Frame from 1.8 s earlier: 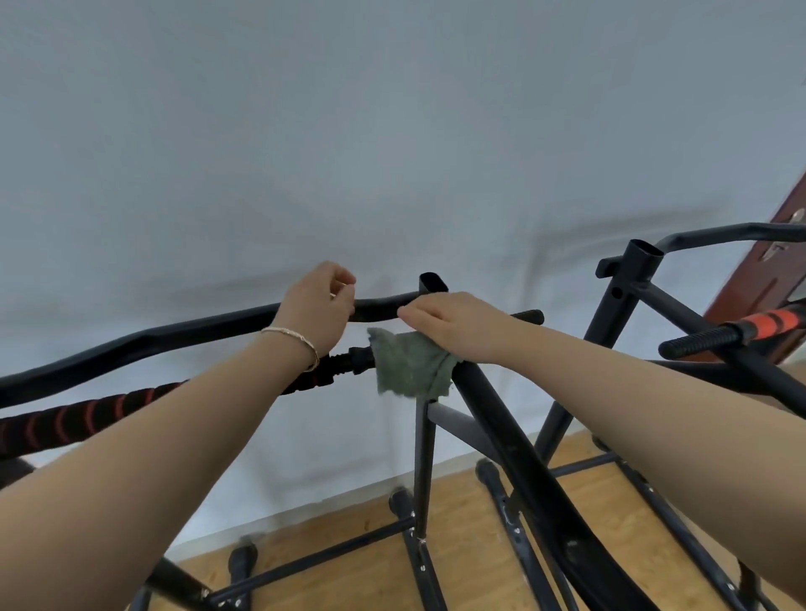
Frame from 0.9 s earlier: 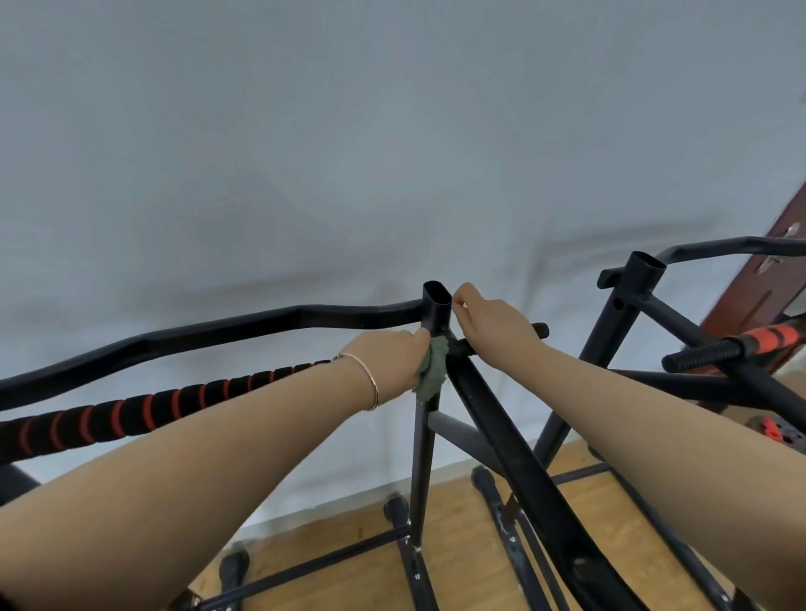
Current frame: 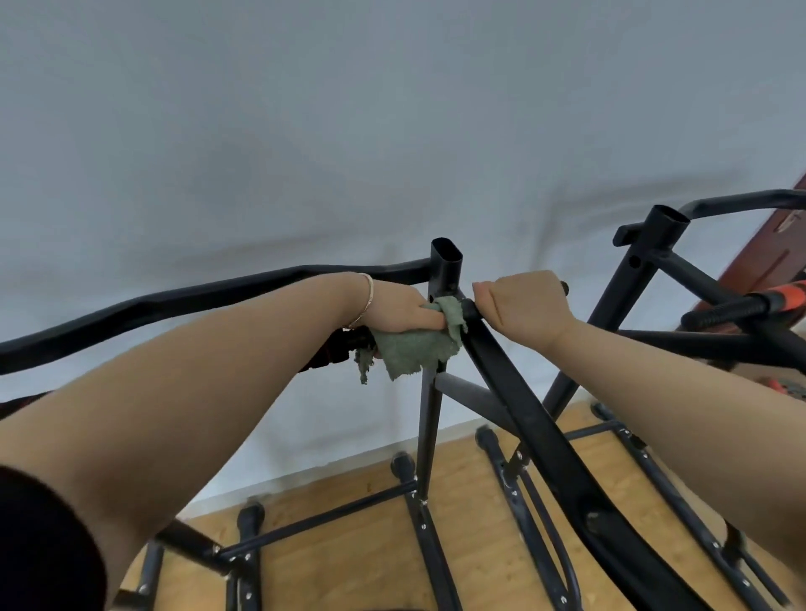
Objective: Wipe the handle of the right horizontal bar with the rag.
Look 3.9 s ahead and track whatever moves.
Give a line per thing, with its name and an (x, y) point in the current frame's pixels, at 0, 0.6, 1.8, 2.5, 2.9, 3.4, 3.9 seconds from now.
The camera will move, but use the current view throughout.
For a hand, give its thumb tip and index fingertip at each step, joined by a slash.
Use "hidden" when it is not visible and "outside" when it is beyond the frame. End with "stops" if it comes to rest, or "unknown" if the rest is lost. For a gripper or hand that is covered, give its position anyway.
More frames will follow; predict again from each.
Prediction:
green rag: (413, 344) (429, 333) (418, 320) (269, 295) (345, 353) (343, 339) (311, 340)
black and red foam-grip barbell bar: (25, 406) (76, 391) (302, 364) (164, 373) (140, 374) (128, 368) (115, 376)
left hand: (454, 327)/(418, 351) (435, 330)/(416, 337) (427, 287)/(401, 301) (270, 248)/(267, 279) (345, 345)/(311, 325) (350, 330)/(306, 337) (297, 326)/(287, 324)
right hand: (484, 282)/(512, 308) (469, 269)/(497, 296) (498, 280)/(523, 306) (362, 283)/(364, 293) (367, 302)/(396, 330) (389, 299)/(392, 305) (393, 306)/(394, 310)

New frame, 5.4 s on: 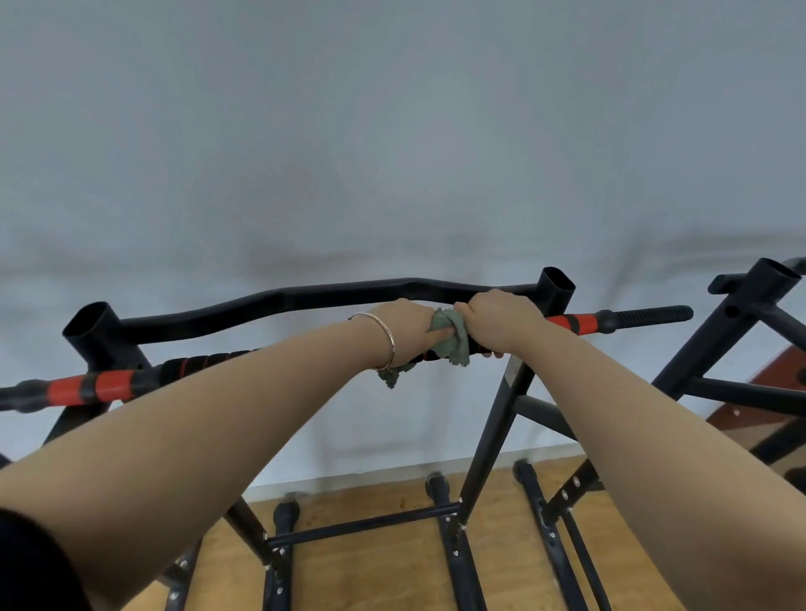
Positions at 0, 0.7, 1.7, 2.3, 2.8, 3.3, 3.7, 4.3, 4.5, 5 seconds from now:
green rag: (447, 335) (375, 286) (431, 331) (365, 313) (411, 320) (398, 318) (366, 286) (350, 284) (363, 283) (375, 283)
black and red foam-grip barbell bar: (321, 357) (341, 353) (351, 347) (353, 348) (354, 346) (362, 345) stops
left hand: (450, 326)/(428, 347) (367, 275)/(367, 292) (440, 340)/(404, 340) (338, 280)/(342, 279) (423, 342)/(383, 336) (409, 328)/(369, 331) (372, 278)/(363, 311) (331, 234)/(345, 265) (344, 233)/(361, 268) (382, 278)/(361, 275)
right hand: (461, 301)/(476, 331) (452, 305)/(463, 325) (464, 316)/(466, 317) (455, 302)/(470, 330) (451, 312)/(465, 332) (444, 308)/(453, 326) (452, 333)/(453, 330) (368, 300)/(375, 269) (371, 291)/(367, 277) (418, 263)/(407, 260)

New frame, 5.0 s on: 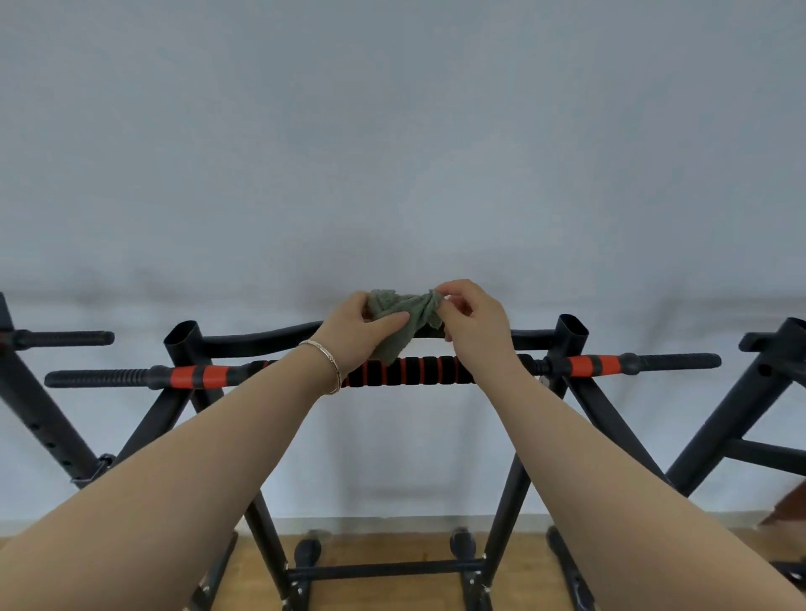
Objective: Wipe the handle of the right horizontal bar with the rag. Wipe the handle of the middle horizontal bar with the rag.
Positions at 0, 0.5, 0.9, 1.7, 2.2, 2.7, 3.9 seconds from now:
green rag: (403, 315) (488, 385) outside outside hidden hidden outside
left hand: (409, 311)/(393, 308) (476, 383)/(472, 365) outside outside unknown
right hand: (439, 301)/(430, 298) (580, 370)/(556, 371) outside outside unknown

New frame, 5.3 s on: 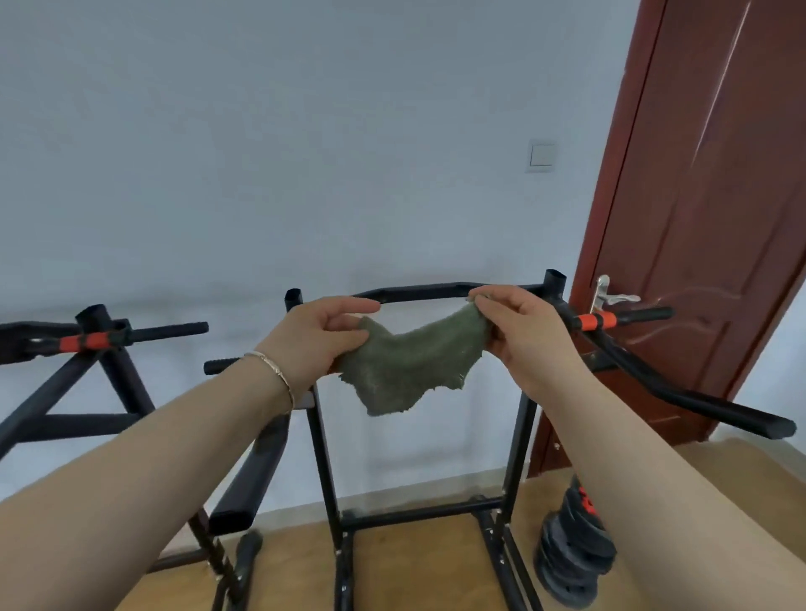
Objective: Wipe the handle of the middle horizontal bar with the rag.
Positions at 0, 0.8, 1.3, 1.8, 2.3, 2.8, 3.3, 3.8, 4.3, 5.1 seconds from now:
green rag: (413, 360) (346, 319) (327, 309) (226, 350) (253, 371) (266, 384) (262, 385) (256, 388) (257, 380) (336, 348)
black and red foam-grip barbell bar: (573, 324) (573, 324) (573, 324) (573, 324) (573, 324) (478, 356) (475, 345) (476, 326) (462, 339) (469, 324)
left hand: (364, 333)/(381, 311) (335, 348)/(350, 333) (276, 320)/(283, 322) (151, 303)/(152, 302) (209, 328)/(211, 318) (277, 367)/(258, 359) (277, 366)/(251, 364) (274, 369)/(241, 369) (252, 332)/(240, 357) (337, 357)/(326, 340)
right hand: (480, 303)/(470, 298) (356, 250)/(349, 246) (330, 253)/(325, 249) (269, 313)/(254, 311) (283, 333)/(268, 326) (293, 342)/(304, 348) (290, 339)/(322, 366) (284, 342)/(327, 368) (290, 345)/(330, 355) (347, 318)/(377, 347)

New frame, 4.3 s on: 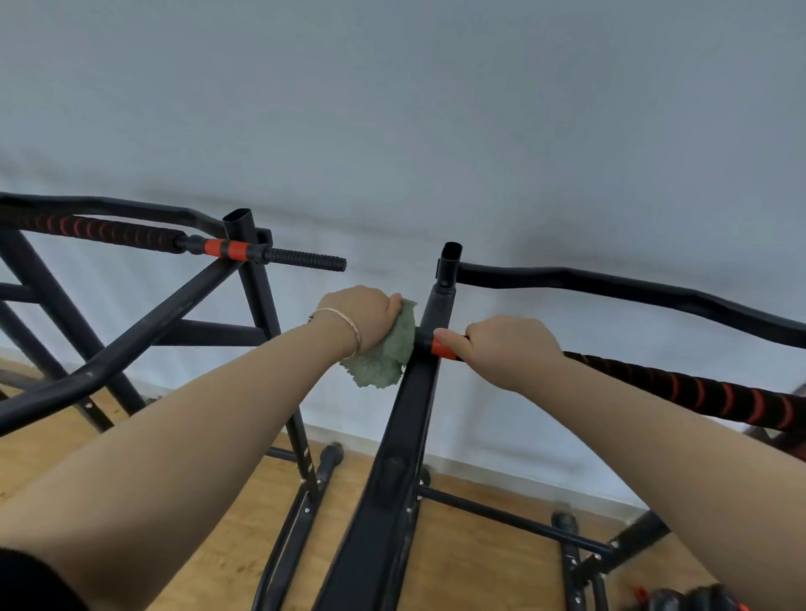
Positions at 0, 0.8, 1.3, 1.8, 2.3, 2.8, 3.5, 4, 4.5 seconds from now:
green rag: (385, 353) (496, 347) (485, 325) (461, 333) (474, 297) (454, 331) (465, 371) (473, 376) (481, 376)
black and red foam-grip barbell bar: (693, 393) (757, 378) (771, 368) (761, 379) (761, 379) (761, 379) (750, 391) (785, 392) (766, 392)
left hand: (394, 292)/(373, 316) (498, 365)/(482, 328) (489, 288)/(483, 319) (474, 312)/(474, 307) (452, 219)/(439, 218) (420, 272)/(417, 267) (504, 360)/(472, 336) (514, 360)/(474, 340) (523, 356)/(486, 344)
right hand: (440, 330)/(487, 357) (527, 313)/(554, 366) (527, 348)/(536, 341) (514, 312)/(499, 300) (519, 298)/(509, 312) (504, 298)/(503, 287) (529, 325)/(537, 334) (547, 322)/(576, 371) (548, 330)/(575, 385)

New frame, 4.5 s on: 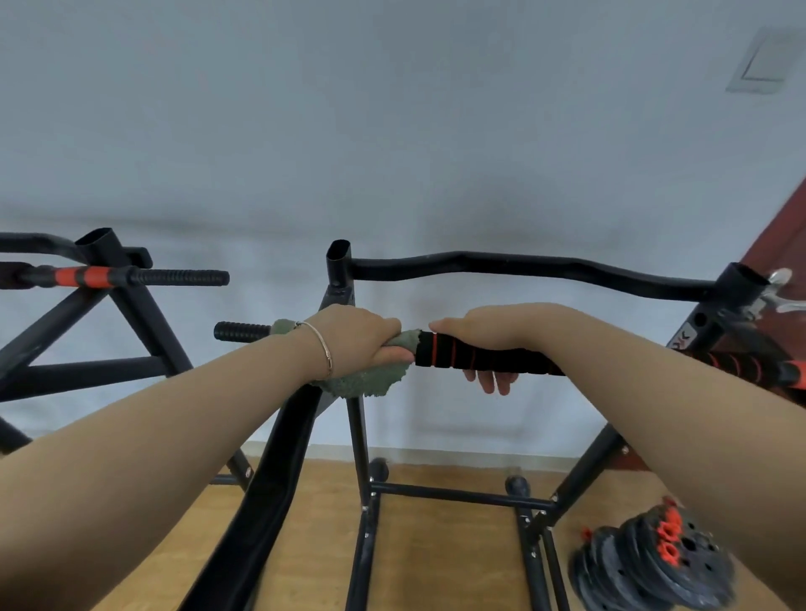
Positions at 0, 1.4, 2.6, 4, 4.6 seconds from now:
green rag: (374, 375) (383, 346) (386, 347) (392, 339) (456, 324)
black and red foam-grip barbell bar: (592, 360) (575, 319) (582, 312) (587, 309) (610, 329)
left hand: (412, 349)/(378, 342) (412, 329)/(377, 321) (412, 333)/(387, 326) (423, 314)/(394, 320) (462, 295)/(474, 277)
right hand: (432, 320)/(466, 369) (451, 299)/(463, 314) (458, 310)/(469, 310) (472, 297)/(487, 307) (527, 286)/(538, 305)

